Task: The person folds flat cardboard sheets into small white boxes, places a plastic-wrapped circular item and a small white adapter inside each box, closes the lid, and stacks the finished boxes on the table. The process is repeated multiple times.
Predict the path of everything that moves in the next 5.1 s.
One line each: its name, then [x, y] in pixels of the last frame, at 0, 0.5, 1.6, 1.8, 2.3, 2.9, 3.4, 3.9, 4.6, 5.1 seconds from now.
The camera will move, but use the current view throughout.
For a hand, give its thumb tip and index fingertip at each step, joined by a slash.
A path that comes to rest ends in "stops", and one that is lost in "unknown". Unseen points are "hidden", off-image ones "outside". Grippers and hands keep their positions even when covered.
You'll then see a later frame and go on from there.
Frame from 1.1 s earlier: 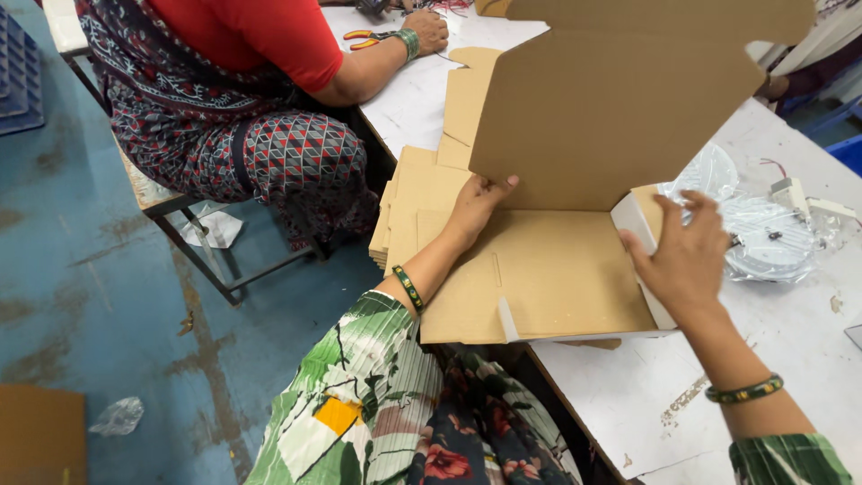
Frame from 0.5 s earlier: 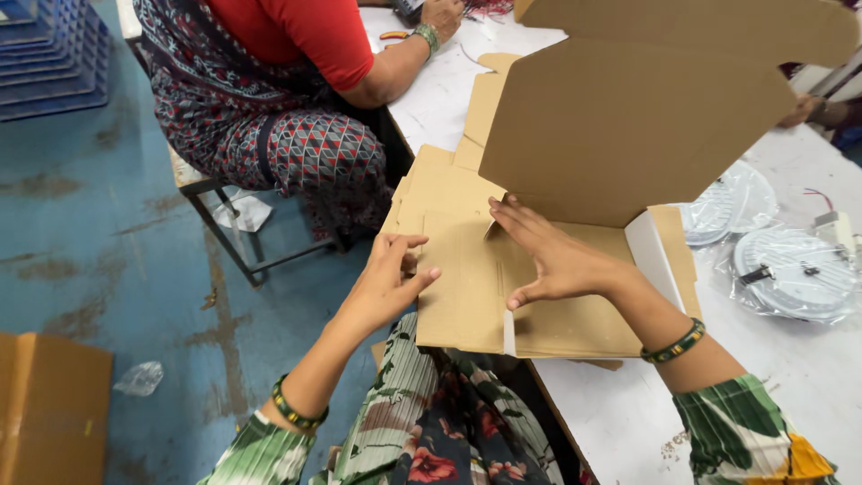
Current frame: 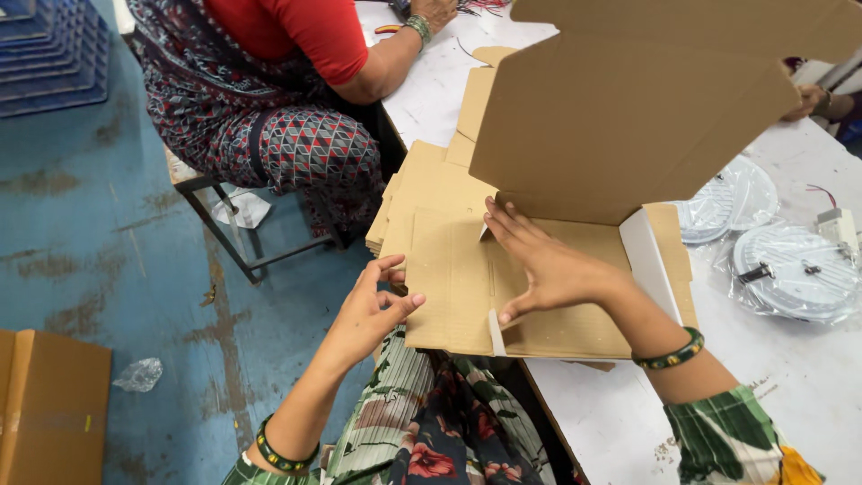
folding cardboard box with white sides: [579, 216] [576, 219] [593, 218] [594, 217] [590, 214] [558, 226] [569, 221] [569, 237] [542, 229] [543, 217]
plastic-wrapped round white light: [795, 272] [795, 272] [795, 272] [795, 272] [795, 272] [795, 272] [795, 272] [795, 272] [795, 272] [802, 307]
left hand: [420, 299]/[401, 260] [422, 339]/[408, 299] [486, 352]/[518, 279] [480, 327]/[526, 279] [489, 317]/[549, 291] [494, 356]/[502, 320] [504, 421]/[524, 358] [508, 372]/[508, 338] [491, 215]/[489, 190] [486, 218]/[485, 198]
right hand: [496, 318]/[488, 213] [498, 314]/[493, 213] [515, 293]/[520, 185] [524, 285]/[518, 212] [566, 311]/[547, 256] [567, 384]/[581, 324] [553, 371]/[575, 338] [577, 383]/[599, 364] [768, 299]/[745, 311] [774, 359]/[761, 360]

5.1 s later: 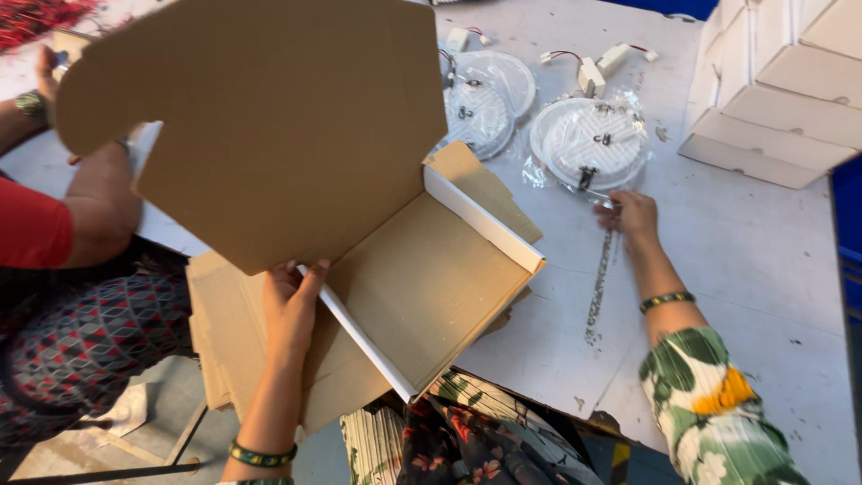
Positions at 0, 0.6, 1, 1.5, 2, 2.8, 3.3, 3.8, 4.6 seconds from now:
folding cardboard box with white sides: [370, 222] [372, 226] [379, 225] [380, 206] [381, 211] [390, 206] [389, 209] [389, 215] [382, 210]
plastic-wrapped round white light: [595, 141] [639, 163] [699, 58] [421, 254] [421, 290] stops
small white adapter with wires: [590, 77] [593, 95] [609, 85] [436, 154] [441, 148] [486, 153] [461, 191] [459, 219] [462, 216]
left hand: [322, 263]/[307, 247] [325, 259]/[316, 249] [328, 253]/[317, 249] [313, 241]/[315, 247] [308, 245]/[312, 248] [319, 240]/[324, 251] [319, 240]/[324, 254] [316, 243]/[320, 242] [249, 164]/[248, 157]
right hand: [612, 183]/[606, 191] [666, 160]/[671, 162] [730, 98]/[710, 91] [458, 239]/[459, 187] [496, 163]/[488, 151] [495, 149]/[497, 136] [461, 207]/[469, 188] [486, 267]/[477, 250] [415, 45]/[411, 30]

